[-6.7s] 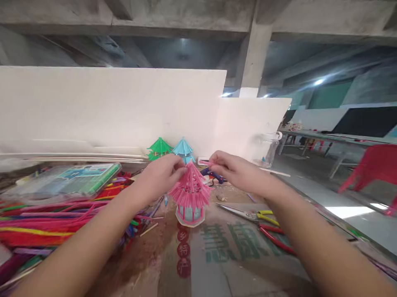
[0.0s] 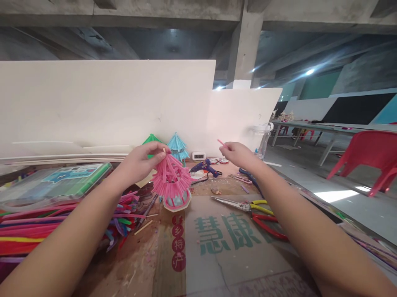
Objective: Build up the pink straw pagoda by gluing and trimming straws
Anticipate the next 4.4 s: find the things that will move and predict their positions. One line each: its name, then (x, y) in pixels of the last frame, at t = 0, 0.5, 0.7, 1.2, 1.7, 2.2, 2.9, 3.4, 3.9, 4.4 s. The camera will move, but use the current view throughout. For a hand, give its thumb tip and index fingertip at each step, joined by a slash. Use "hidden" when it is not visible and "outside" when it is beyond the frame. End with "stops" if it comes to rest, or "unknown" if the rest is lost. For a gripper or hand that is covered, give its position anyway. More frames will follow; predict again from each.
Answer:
pink straw pagoda: (173, 181) (175, 186) (174, 182) (175, 183) (176, 185) (177, 187) stops
long pink straw: (222, 144) (205, 163) (198, 162) (193, 171) (201, 163) (191, 153) (201, 157) (203, 162) (203, 156) (200, 145)
left hand: (170, 153)/(168, 155) (173, 157)/(172, 158) (171, 153)/(169, 154) (170, 153)/(169, 155) (171, 155)/(171, 157) (177, 154)/(180, 145) (175, 151)/(174, 160) (177, 156)/(178, 163) (177, 153)/(175, 162) (170, 145)/(170, 153)
right hand: (218, 150)/(224, 157) (203, 175)/(209, 179) (196, 174)/(199, 178) (189, 179)/(194, 181) (196, 166)/(202, 175) (194, 157)/(190, 164) (203, 193)/(204, 194) (203, 173)/(208, 178) (224, 145)/(234, 156) (224, 168)/(236, 175)

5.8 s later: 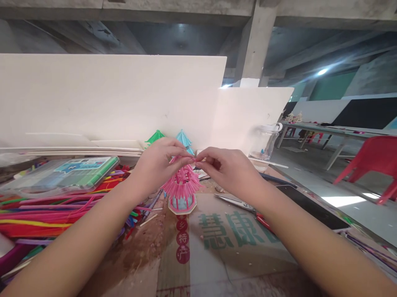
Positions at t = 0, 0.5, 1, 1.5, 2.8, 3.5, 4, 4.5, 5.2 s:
long pink straw: (194, 158) (199, 153) (200, 153) (201, 151) (214, 185) (232, 165) (214, 181) (205, 183) (202, 196)
left hand: (193, 157)/(192, 161) (184, 149)/(180, 153) (180, 152)/(176, 156) (178, 150)/(174, 156) (179, 146)/(179, 146) (183, 155)/(181, 160) (184, 155)/(182, 160) (190, 155)/(189, 160) (184, 155)/(184, 158)
right hand: (197, 163)/(196, 164) (209, 155)/(207, 160) (219, 151)/(220, 158) (219, 151)/(224, 157) (196, 164)/(206, 176) (217, 147)/(226, 158) (202, 162)/(208, 169) (194, 167)/(198, 172) (191, 176)/(194, 182)

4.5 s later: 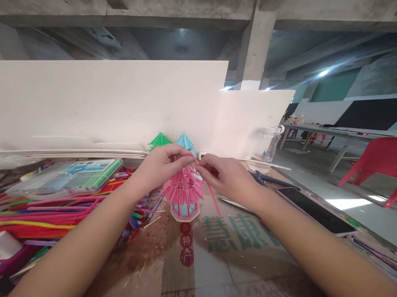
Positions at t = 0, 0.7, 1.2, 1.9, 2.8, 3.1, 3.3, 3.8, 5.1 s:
long pink straw: (209, 185) (205, 198) (206, 189) (176, 147) (176, 157) (176, 158) (176, 157) stops
blue hot glue gun: (209, 167) (209, 167) (209, 167) (209, 167) (215, 154) (174, 174) (192, 179) (200, 184) (200, 186)
left hand: (195, 157)/(193, 162) (188, 157)/(188, 160) (193, 156)/(193, 158) (180, 145)/(179, 156) (183, 158)/(174, 171) (182, 158)/(172, 171) (183, 158)/(176, 171) (187, 160)/(176, 173) (188, 161)/(175, 174)
right hand: (198, 169)/(202, 174) (195, 177)/(198, 183) (198, 167)/(203, 175) (223, 169)/(226, 169) (220, 158)/(223, 162) (222, 171)/(221, 171) (218, 184)/(221, 185) (213, 190)/(223, 190) (214, 190)/(223, 190)

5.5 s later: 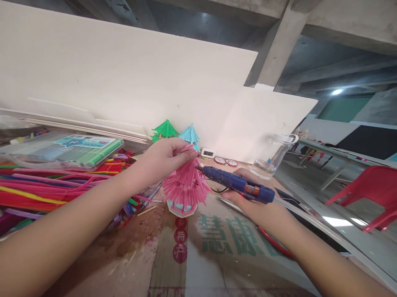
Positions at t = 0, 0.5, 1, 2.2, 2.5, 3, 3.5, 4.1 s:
pink straw pagoda: (185, 184) (175, 190) (175, 192) (187, 190) stops
left hand: (196, 152)/(182, 163) (196, 156)/(185, 165) (198, 158)/(185, 165) (198, 154)/(195, 160) (198, 154)/(193, 162) stops

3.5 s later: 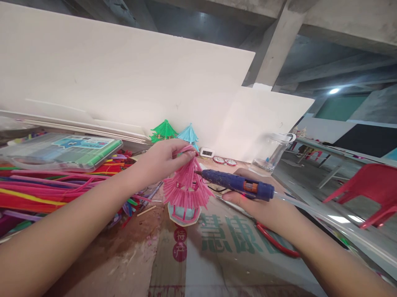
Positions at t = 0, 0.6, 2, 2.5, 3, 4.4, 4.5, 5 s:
blue hot glue gun: (237, 183) (239, 183) (240, 186) (240, 188) (238, 190) (239, 192) (237, 192) (235, 196)
right hand: (219, 191)/(233, 192) (221, 190)/(230, 189) (224, 193)/(228, 190) (223, 197)/(235, 196) (224, 200)/(233, 197) stops

